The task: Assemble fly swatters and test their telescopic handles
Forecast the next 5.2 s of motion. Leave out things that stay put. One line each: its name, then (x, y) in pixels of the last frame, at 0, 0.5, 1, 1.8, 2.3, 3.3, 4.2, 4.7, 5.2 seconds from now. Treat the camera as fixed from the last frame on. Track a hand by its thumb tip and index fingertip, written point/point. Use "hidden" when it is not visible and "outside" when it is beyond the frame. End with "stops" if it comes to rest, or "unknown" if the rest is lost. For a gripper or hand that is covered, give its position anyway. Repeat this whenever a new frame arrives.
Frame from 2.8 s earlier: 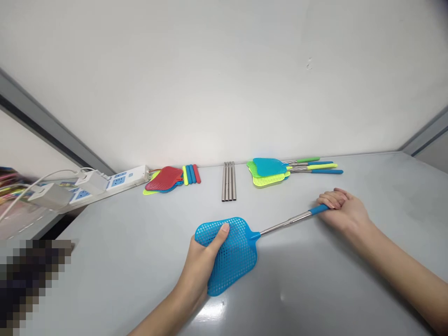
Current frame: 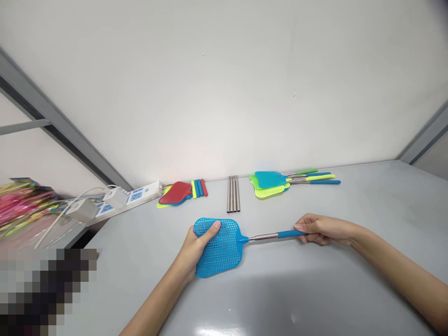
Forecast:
blue fly swatter: (242, 240) (239, 234) (241, 234) (256, 221) (259, 224) (282, 191) (292, 177) (289, 180) (289, 181)
left hand: (222, 222)/(223, 229) (221, 222)/(223, 225) (220, 221)/(225, 225) (223, 224)/(248, 247) (229, 239)/(257, 257) (250, 260)/(255, 235) (243, 227)/(245, 206) (244, 231)/(250, 217) (243, 230)/(248, 224)
right hand: (295, 229)/(308, 243) (291, 222)/(296, 234) (289, 220)/(304, 229) (313, 202)/(315, 213) (307, 200)/(294, 201) (307, 177)/(302, 180) (309, 166)/(310, 170) (305, 171)/(306, 180) (306, 174)/(306, 180)

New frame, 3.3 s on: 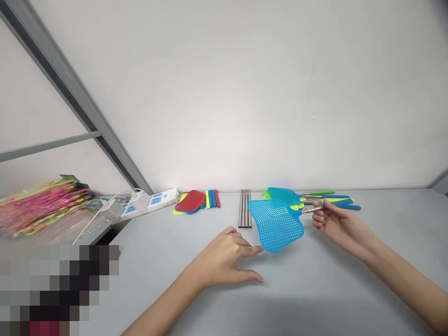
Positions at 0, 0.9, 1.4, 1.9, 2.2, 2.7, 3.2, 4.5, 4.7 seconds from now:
blue fly swatter: (297, 213) (307, 198) (304, 200) stops
telescopic metal rod: (250, 207) (250, 207) (252, 212) (252, 215) (252, 218) (262, 240) (269, 242) stops
left hand: (264, 284)/(268, 257) (256, 245)/(257, 224) (257, 250)/(263, 236) (255, 249)/(261, 243) (257, 253)/(261, 250) (278, 294)/(278, 290) (280, 301)/(286, 296) (229, 220)/(229, 213) (230, 220)/(231, 213)
right hand: (324, 202)/(319, 204) (327, 189)/(328, 193) (322, 193)/(323, 202) (322, 196)/(323, 203) (311, 220)/(314, 233) (265, 242)/(278, 257) (265, 243)/(277, 252) (269, 239)/(274, 245) (266, 235)/(271, 239)

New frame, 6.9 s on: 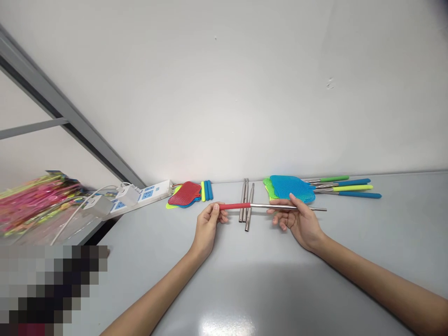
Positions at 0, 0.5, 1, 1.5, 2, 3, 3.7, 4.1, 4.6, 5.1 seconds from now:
telescopic metal rod: (287, 207) (290, 211) (291, 213) (290, 214) (288, 216) (286, 219) (306, 243) (310, 261) (315, 289) (305, 263)
red handle grip: (234, 206) (243, 212) (250, 218) (252, 220) (252, 220) (251, 231) (282, 283) (275, 300) (274, 312) (271, 302)
left hand: (219, 205)/(225, 206) (232, 213)/(234, 212) (237, 218)/(240, 222) (239, 220)/(241, 227) (239, 220)/(234, 234) (248, 234)/(252, 235) (292, 294)/(281, 306) (302, 326)/(266, 320) (296, 335)/(262, 329) (296, 320)/(266, 326)
right hand: (289, 196)/(271, 204) (286, 198)/(271, 209) (283, 200)/(270, 213) (280, 203)/(270, 216) (275, 205)/(272, 224) (272, 209)/(272, 231) (311, 183)/(324, 216) (331, 199)/(334, 246) (352, 226)/(354, 294) (316, 209)/(328, 255)

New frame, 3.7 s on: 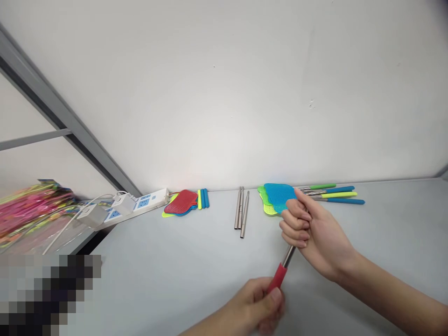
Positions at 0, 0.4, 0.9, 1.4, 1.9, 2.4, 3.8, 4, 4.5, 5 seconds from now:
telescopic metal rod: (294, 245) (298, 261) (300, 284) (294, 263) (295, 258) (290, 262) (279, 257) (279, 261) (279, 265) (283, 257)
red handle grip: (274, 285) (268, 303) (269, 317) (265, 305) (274, 289) (272, 294) (267, 300) (268, 300) (270, 304) (267, 300)
left hand: (283, 295)/(275, 309) (293, 327)/(260, 323) outside/(256, 333) (288, 321)/(260, 329) (274, 279)/(274, 309) (271, 284)/(271, 317) (269, 281)/(277, 303) (269, 279)/(278, 302) (273, 286)/(280, 312) (274, 276)/(282, 300)
right hand: (297, 190)/(309, 220) (314, 204)/(318, 246) (328, 226)/(333, 287) (301, 213)/(314, 255) (293, 212)/(312, 242) (273, 227)/(303, 247) (268, 220)/(285, 237) (266, 221)/(283, 242) (265, 225)/(284, 248) (279, 205)/(291, 236)

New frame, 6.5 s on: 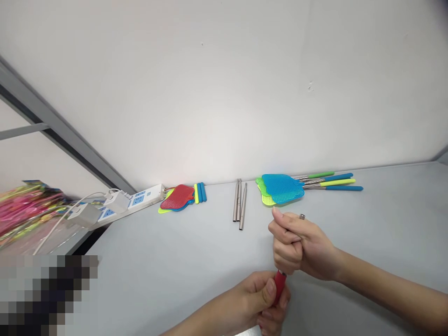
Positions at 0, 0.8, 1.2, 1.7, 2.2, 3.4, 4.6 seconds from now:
telescopic metal rod: (287, 256) (291, 265) (294, 264) (293, 264) (290, 255) (273, 233) (284, 266)
red handle grip: (277, 292) (280, 303) (278, 285) (277, 281) (264, 261) (259, 250) (276, 301)
left hand: (277, 282)/(283, 308) (281, 288)/(287, 322) (283, 279)/(281, 305) (280, 275)/(279, 302) (265, 264)/(266, 280) (260, 250)/(266, 266) (276, 277)/(280, 307)
right hand: (274, 209)/(298, 240) (268, 218)/(300, 250) (273, 217)/(303, 253) (273, 212)/(299, 247) (296, 207)/(307, 247) (278, 201)/(276, 216) (277, 205)/(292, 232)

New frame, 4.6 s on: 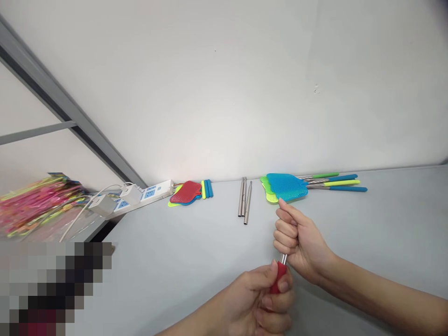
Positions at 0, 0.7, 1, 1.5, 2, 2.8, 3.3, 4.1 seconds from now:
telescopic metal rod: (285, 254) (262, 216) (274, 206) (267, 215) (266, 216) (266, 219) (264, 217) (259, 218)
red handle grip: (277, 283) (257, 261) (258, 241) (282, 252) (285, 253) (288, 252) (288, 250) (289, 245)
red swatter head: (186, 192) (186, 192) (186, 192) (186, 192) (186, 193) (189, 193) (191, 195) (212, 200)
left hand: (278, 262)/(281, 288) (257, 227)/(270, 237) (246, 221)/(262, 236) (192, 203)/(187, 193) (188, 199)/(189, 198) (190, 201)/(193, 200) (194, 202)/(190, 191) (207, 207)/(208, 210)
right hand: (280, 199)/(294, 224) (257, 219)/(251, 240) (268, 205)/(264, 221) (264, 214)/(263, 226) (263, 216)/(263, 230) (262, 216)/(264, 231) (263, 217)/(263, 231) (264, 220)/(255, 215)

